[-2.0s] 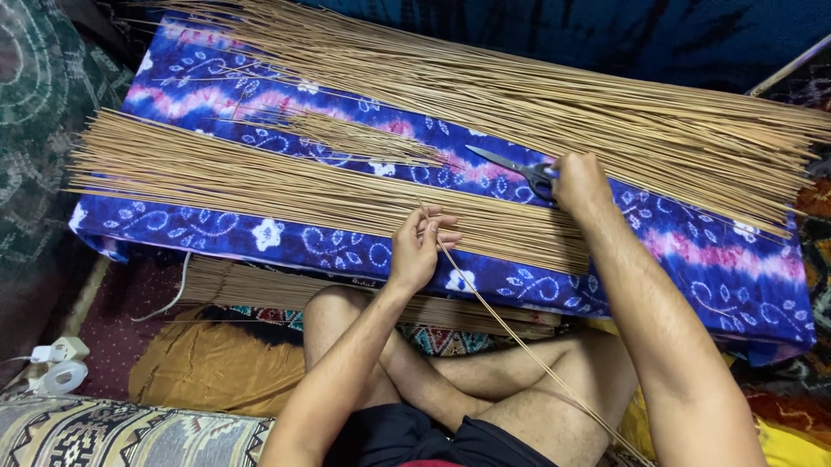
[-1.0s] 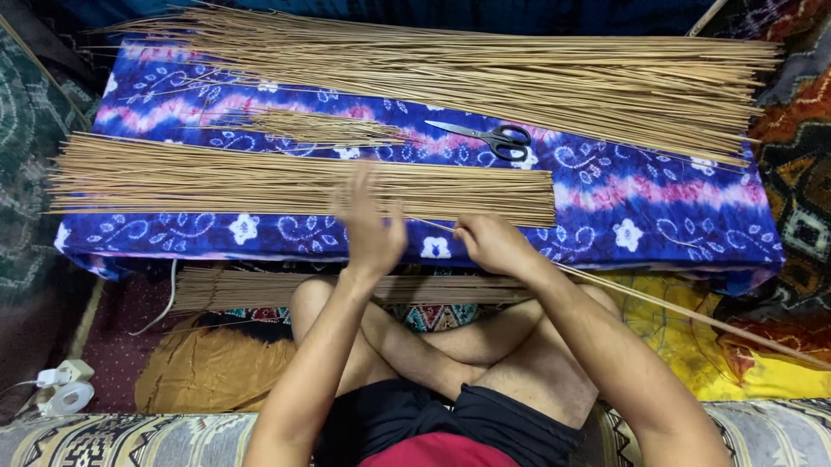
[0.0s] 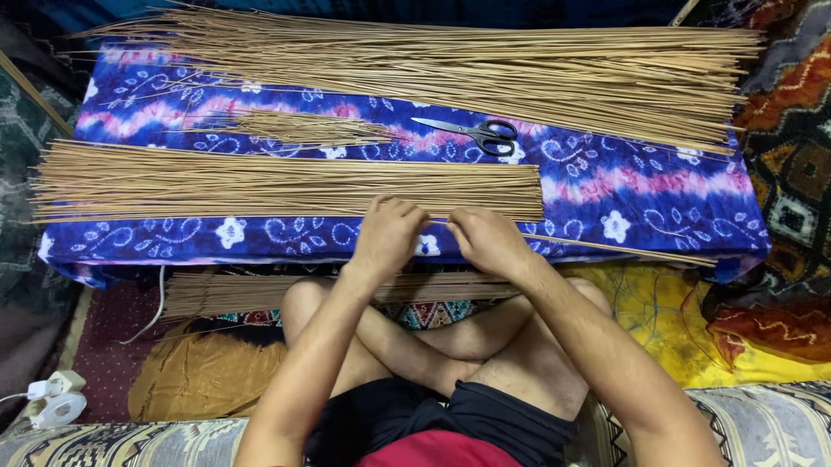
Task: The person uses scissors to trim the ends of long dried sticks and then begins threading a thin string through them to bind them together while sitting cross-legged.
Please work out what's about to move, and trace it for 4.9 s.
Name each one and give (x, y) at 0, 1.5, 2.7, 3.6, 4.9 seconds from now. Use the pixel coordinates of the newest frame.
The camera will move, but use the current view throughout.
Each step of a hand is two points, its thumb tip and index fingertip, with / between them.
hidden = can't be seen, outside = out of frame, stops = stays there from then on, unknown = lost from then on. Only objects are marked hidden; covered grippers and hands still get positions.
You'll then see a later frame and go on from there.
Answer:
pair of long dried sticks: (487, 228) (299, 167) hidden hidden hidden
left hand: (427, 224)/(427, 222) (400, 181)/(398, 181) (409, 202)/(403, 173) stops
right hand: (452, 228)/(449, 227) (546, 177)/(548, 168) (516, 209)/(540, 173) (472, 137)/(476, 130) (497, 174)/(493, 168)

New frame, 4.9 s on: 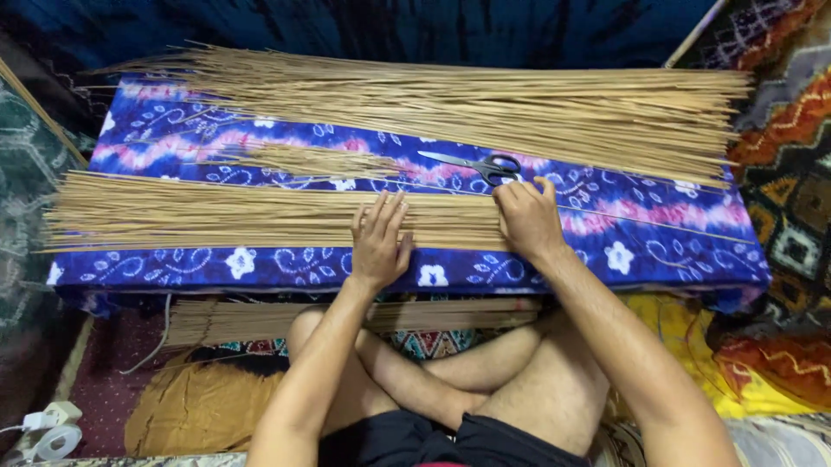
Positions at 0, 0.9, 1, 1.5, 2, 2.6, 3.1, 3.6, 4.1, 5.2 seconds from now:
long dried stick: (474, 195) (351, 233) (333, 234) (295, 238) (295, 245) (296, 249) (291, 249) (275, 251) (274, 242) (298, 270)
left hand: (411, 233)/(407, 203) (346, 229)/(347, 229) (361, 234)/(364, 231) (416, 237)/(416, 238) (416, 243)/(414, 242) (415, 257)/(412, 255) (412, 255)/(408, 254) (417, 255)/(411, 254) (423, 251)/(414, 246) (428, 257)/(428, 260)
right hand: (501, 203)/(497, 198) (555, 243)/(556, 237) (547, 245)/(546, 242) (535, 241)/(528, 238) (540, 246)/(540, 241) (536, 260)/(538, 257) (533, 259)/(535, 258) (534, 262)/(539, 258) (545, 261)/(543, 253) (553, 246)/(567, 232)

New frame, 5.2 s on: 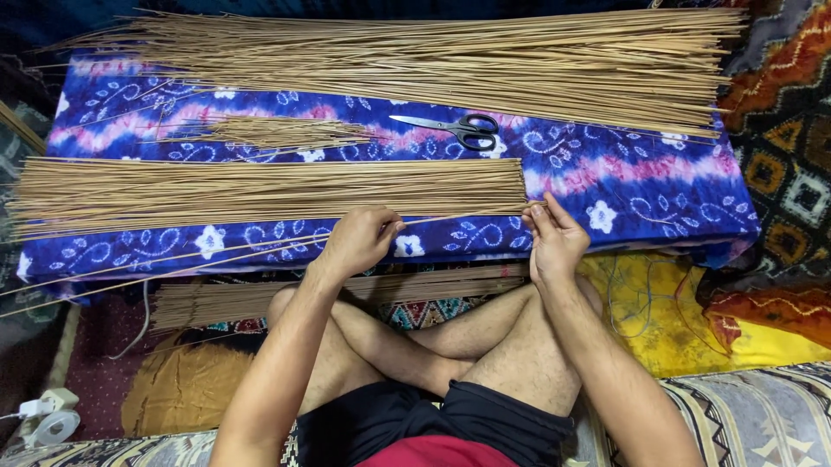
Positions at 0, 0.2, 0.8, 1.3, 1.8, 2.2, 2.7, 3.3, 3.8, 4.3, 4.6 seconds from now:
long dried stick: (266, 246) (266, 248) (292, 241) (332, 217) (382, 221) (445, 228) (514, 240) (554, 269) (564, 288) (526, 284) (490, 276)
left hand: (399, 226)/(401, 229) (399, 225)/(400, 232) (435, 232)/(432, 236) (398, 221)/(389, 223) (415, 226)/(407, 227) (404, 223)/(397, 225) (374, 214)/(369, 214) (407, 223)/(399, 223) (384, 212)/(381, 211) (331, 188)/(332, 177) (343, 177)/(351, 159)
right hand: (533, 209)/(548, 193) (538, 211)/(551, 195) (460, 238)/(453, 221) (509, 231)/(503, 226) (456, 234)/(448, 231) (455, 242)/(452, 232) (493, 239)/(489, 235) (468, 242)/(461, 237) (460, 243)/(456, 242) (432, 219)/(426, 219) (440, 243)/(431, 242)

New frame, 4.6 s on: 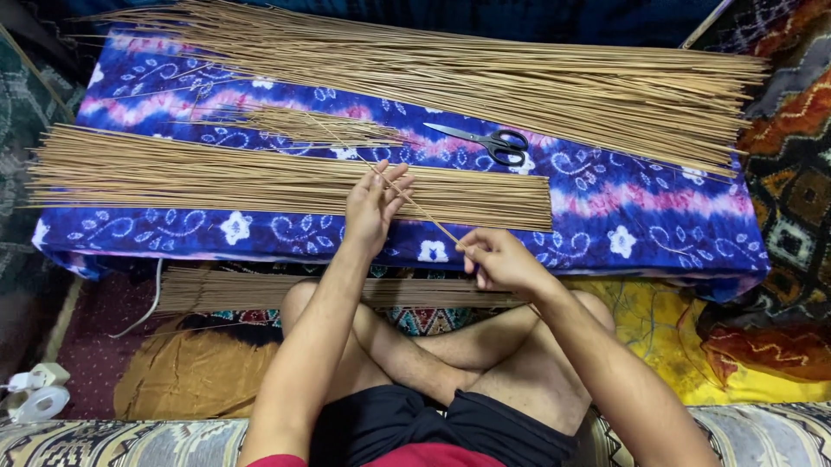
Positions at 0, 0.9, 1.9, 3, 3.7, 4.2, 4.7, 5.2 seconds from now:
black-handled scissors: (486, 141) (484, 140) (469, 162) (427, 178) (449, 157) (488, 146) stops
long dried stick: (513, 288) (497, 298) (496, 302) (492, 302) (499, 310) (501, 313) (517, 312) (543, 293)
left hand: (376, 177)/(385, 160) (402, 195)/(406, 179) (404, 195)/(411, 181) (411, 198)/(420, 185) (408, 197)/(417, 185) (408, 198)/(417, 187) (406, 189)/(414, 176) (311, 178)/(315, 165)
right hand: (468, 251)/(457, 249) (507, 156)/(508, 153) (472, 190)/(502, 177) (447, 194)/(461, 184) (448, 180)/(469, 168) (515, 156)/(515, 145) (441, 219)/(438, 215) (471, 258)/(471, 272)

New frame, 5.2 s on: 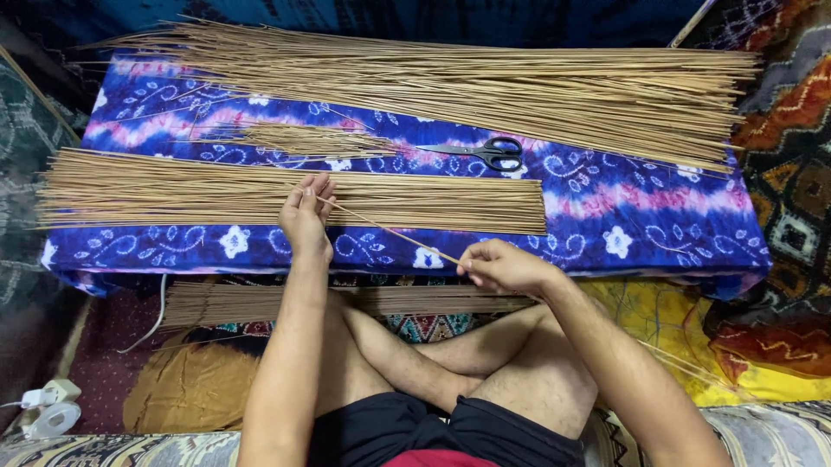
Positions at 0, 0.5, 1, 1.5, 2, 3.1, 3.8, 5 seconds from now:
long dried stick: (539, 297) (597, 288) (522, 243) (406, 230) (311, 240) (301, 182) hidden hidden
left hand: (307, 189)/(310, 177) (425, 244)/(421, 244) (372, 235)/(372, 232) (388, 232)/(387, 232) (427, 247)/(424, 242) (406, 199)/(405, 191) (393, 207)/(393, 194) (305, 138)/(304, 132)
right hand: (465, 264)/(465, 277) (437, 248)/(438, 252) (489, 242)/(486, 241) (497, 242)/(494, 239) (462, 243)/(456, 241) (544, 197)/(543, 186) (535, 221)/(533, 212) (352, 136)/(358, 121)

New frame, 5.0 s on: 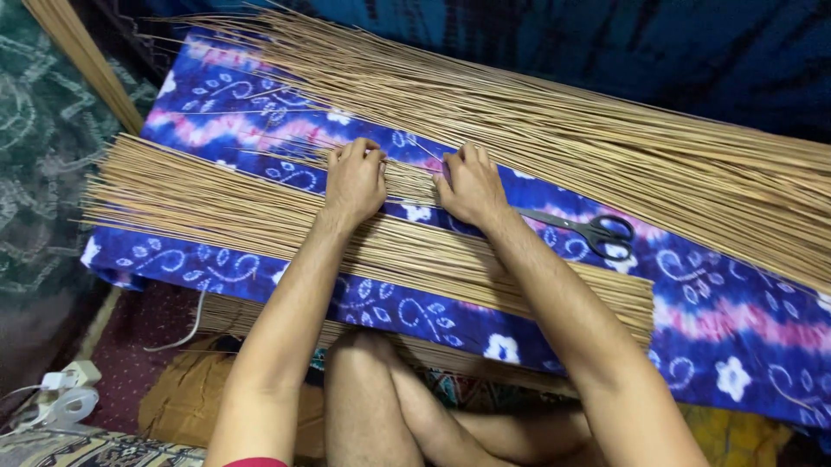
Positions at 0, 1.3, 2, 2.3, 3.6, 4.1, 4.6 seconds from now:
long dried stick: hidden hidden (584, 257) (563, 267) (445, 300) (369, 285) (358, 281)
left hand: (383, 168)/(383, 160) (403, 159)/(398, 148) (462, 256)/(468, 252) (427, 257)/(436, 256) (548, 331)/(551, 333) (450, 296)/(456, 298) (467, 296)/(469, 299)
right hand: (438, 179)/(446, 161) (466, 122)/(469, 125) (546, 261)/(543, 258) (612, 281)/(611, 277) (565, 341)/(565, 335) (661, 351)/(658, 344) (638, 340)/(640, 338)

